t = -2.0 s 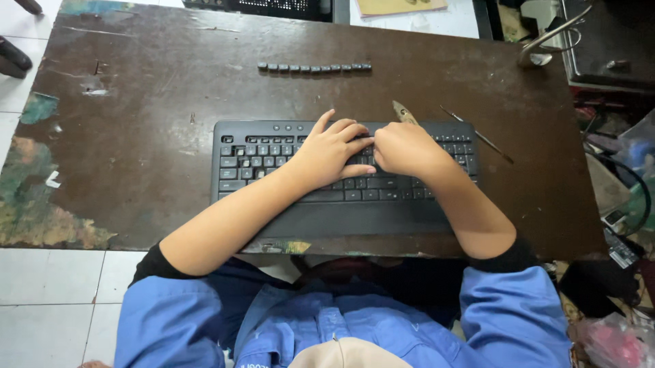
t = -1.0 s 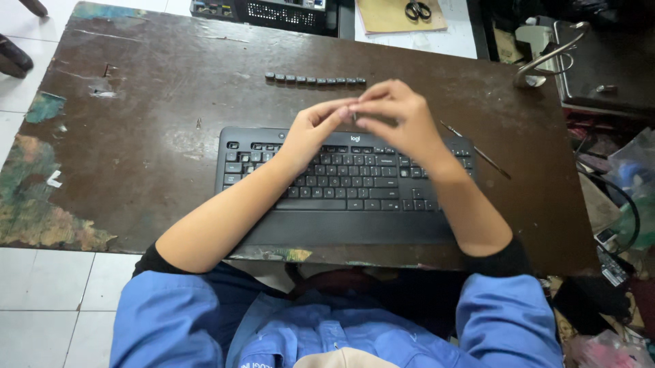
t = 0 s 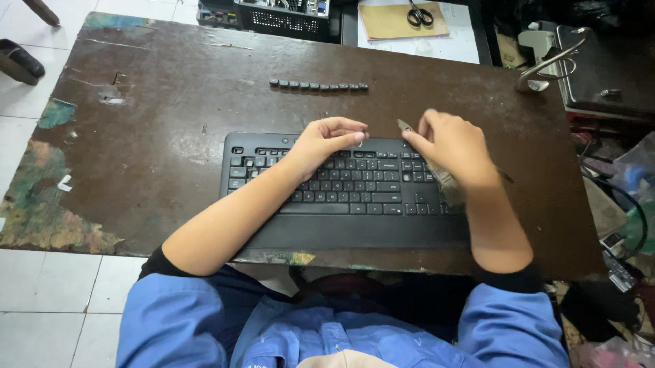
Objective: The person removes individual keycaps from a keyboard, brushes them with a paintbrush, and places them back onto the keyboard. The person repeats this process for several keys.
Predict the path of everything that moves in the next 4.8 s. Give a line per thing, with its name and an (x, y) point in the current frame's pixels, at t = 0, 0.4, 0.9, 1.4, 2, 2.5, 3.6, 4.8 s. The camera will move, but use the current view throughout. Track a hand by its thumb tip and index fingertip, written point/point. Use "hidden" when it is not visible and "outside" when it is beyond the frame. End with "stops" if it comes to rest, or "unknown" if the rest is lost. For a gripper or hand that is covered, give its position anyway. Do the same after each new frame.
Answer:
wooden-handled paintbrush: (432, 164) (431, 162) (423, 126) (439, 144) (424, 168) (433, 157) (443, 149) (433, 150)
small black keycap: (365, 134) (366, 134) (366, 135) (368, 158) (367, 150) (366, 144) stops
left hand: (365, 137)/(366, 123) (364, 135)/(366, 124) (366, 141)/(367, 125) (370, 167)/(375, 152) (368, 145)/(373, 133) (368, 152)/(369, 137) stops
right hand: (406, 135)/(424, 138) (426, 169)/(440, 162) (424, 130)/(418, 121) (401, 155)/(413, 140) (388, 163)/(399, 156) (400, 153)/(413, 148) (413, 144)/(425, 141) (400, 148)/(410, 146)

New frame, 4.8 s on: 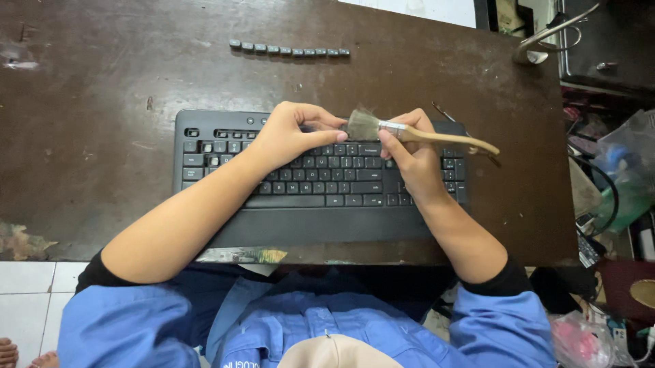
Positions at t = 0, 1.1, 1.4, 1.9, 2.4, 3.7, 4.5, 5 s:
wooden-handled paintbrush: (420, 135) (422, 144) (411, 154) (426, 155) (419, 156) (412, 153) (402, 174) (404, 168)
small black keycap: (343, 129) (343, 138) (343, 136) (343, 132) (343, 130) (339, 129) (337, 141) (342, 143)
left hand: (343, 138)/(344, 121) (343, 149)/(347, 132) (341, 148)/(350, 134) (343, 143)/(345, 124) (343, 140)/(348, 120) (340, 141)/(342, 119) (343, 150)/(347, 133) (343, 152)/(347, 134)
right hand: (383, 131)/(395, 130) (381, 139)/(388, 136) (373, 150)/(379, 140) (390, 145)/(397, 136) (383, 148)/(389, 139) (382, 138)/(391, 132) (368, 160)/(375, 158) (368, 154)/(377, 152)

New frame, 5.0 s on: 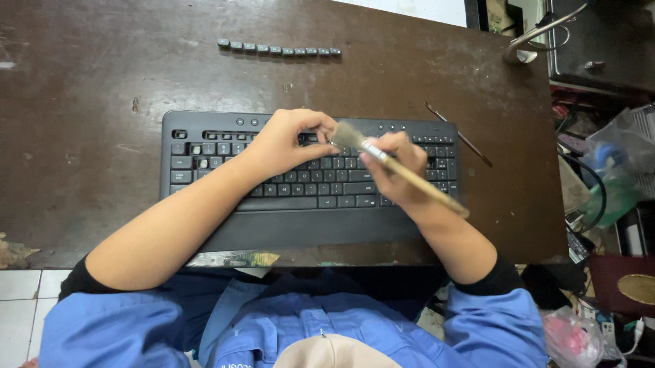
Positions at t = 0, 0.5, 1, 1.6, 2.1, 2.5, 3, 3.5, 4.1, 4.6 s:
wooden-handled paintbrush: (397, 168) (399, 163) (409, 154) (411, 165) (394, 183) (399, 174) (388, 179) (381, 180) (384, 165) (384, 161)
small black keycap: (334, 143) (333, 143) (336, 139) (335, 139) (329, 142) (331, 141) (328, 144) (325, 132) (328, 125) (328, 124)
left hand: (335, 153)/(339, 135) (336, 151)/(339, 132) (336, 150)/(340, 132) (329, 149)/(335, 132) (326, 149)/(332, 134) (325, 149)/(332, 135) (325, 151)/(331, 137) (322, 139)/(331, 128) (326, 134)/(334, 118) (325, 134)/(332, 118)
right hand: (360, 154)/(370, 152) (361, 152)/(374, 147) (372, 142)/(380, 136) (375, 147)/(389, 143) (356, 162)/(368, 162) (363, 154)/(371, 154) (355, 156)/(364, 158) (353, 153)/(358, 159) (359, 145)/(363, 140) (365, 142)/(368, 136)

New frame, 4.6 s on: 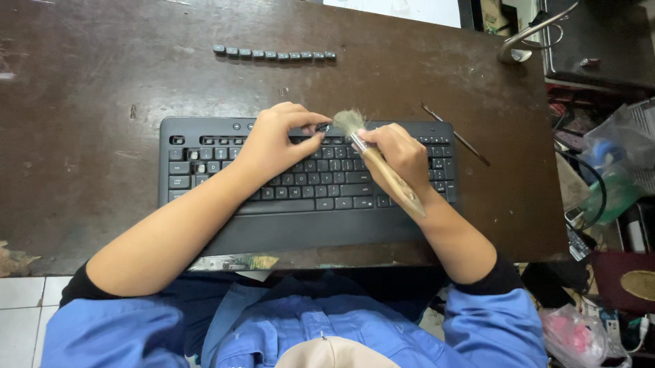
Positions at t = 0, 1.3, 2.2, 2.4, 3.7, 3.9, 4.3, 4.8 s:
wooden-handled paintbrush: (378, 163) (395, 165) (451, 126) (456, 138) (418, 115) stops
small black keycap: (323, 128) (331, 142) hidden hidden (338, 157) (337, 155) (353, 137) (336, 136)
left hand: (320, 137)/(327, 122) (332, 151)/(329, 139) (339, 163)/(315, 150) (341, 167)/(318, 153) (339, 162)/(326, 169) (339, 156)/(330, 167) (333, 151)/(333, 141) (324, 150)/(326, 133)
right hand: (360, 145)/(363, 139) (356, 151)/(364, 148) (415, 150)/(427, 162) (409, 155)/(430, 169) (344, 159)/(333, 147) (337, 163)/(333, 144) (358, 139)/(351, 128) (342, 141)/(338, 129)

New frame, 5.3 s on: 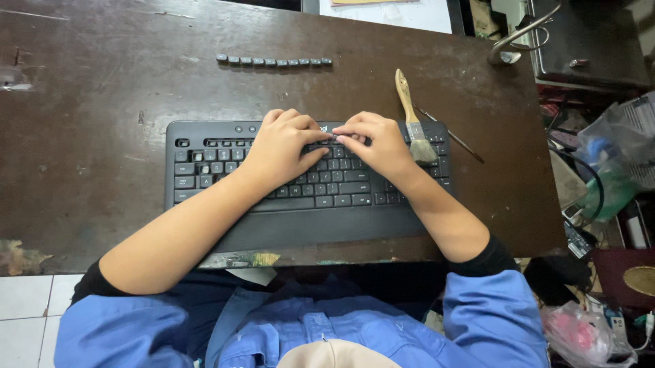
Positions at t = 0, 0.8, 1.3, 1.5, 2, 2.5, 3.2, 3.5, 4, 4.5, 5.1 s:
wooden-handled paintbrush: (411, 117) (411, 117) (411, 117) (411, 117) (411, 117) (411, 117) (411, 117) (411, 117) (412, 109) (411, 89) (421, 107)
small black keycap: (326, 61) (326, 61) (326, 61) (326, 61) (326, 61) (326, 61) (332, 135) (330, 137) (329, 126) stops
left hand: (322, 153)/(325, 140) (326, 159)/(329, 145) (325, 163)/(329, 148) (326, 165)/(327, 152) (328, 163)/(329, 151) (322, 138)/(321, 136) (332, 129)/(337, 117) (332, 142)/(337, 129) (330, 134)/(330, 118) (328, 131)/(329, 119) (329, 128)/(329, 117)
right hand: (341, 138)/(335, 131) (338, 141)/(337, 136) (338, 148)/(339, 147) (335, 150)/(342, 144) (337, 146)/(345, 150) (323, 73)/(325, 44) (327, 141)/(331, 130) (325, 142)/(329, 132) (404, 116)/(426, 121) (415, 86)/(412, 84) (386, 108)/(408, 98)

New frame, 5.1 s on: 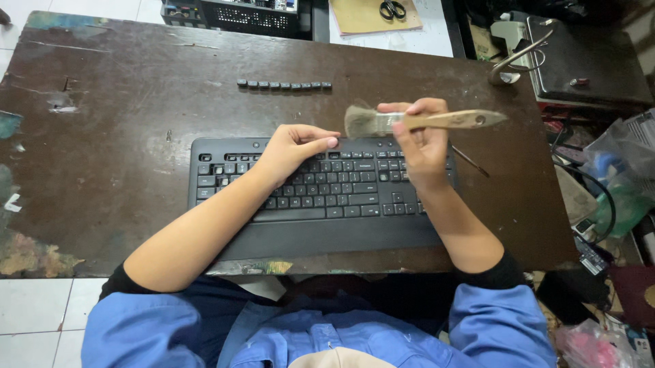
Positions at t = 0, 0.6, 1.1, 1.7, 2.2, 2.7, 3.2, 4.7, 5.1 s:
wooden-handled paintbrush: (422, 121) (399, 136) (419, 128) (405, 131) (395, 137) (398, 138) (409, 131) (391, 141) (409, 133)
small black keycap: (337, 138) (335, 141) (336, 135) (334, 134) (331, 136) (330, 134) (333, 135) (328, 127) (332, 130)
left hand: (339, 142)/(339, 133) (338, 147)/(336, 136) (335, 140)/(335, 129) (334, 140)/(333, 128) (335, 143)/(331, 132) (334, 139)/(329, 130) (336, 143)/(330, 132) (328, 129)/(328, 119) (331, 133)/(331, 121)
right hand: (391, 123)/(410, 113) (374, 136)/(384, 130) (396, 121)/(402, 112) (374, 127)/(374, 118) (370, 139)/(369, 133) (372, 138)/(370, 133) (384, 127)/(384, 121) (359, 140)/(361, 132) (381, 126)/(381, 120)

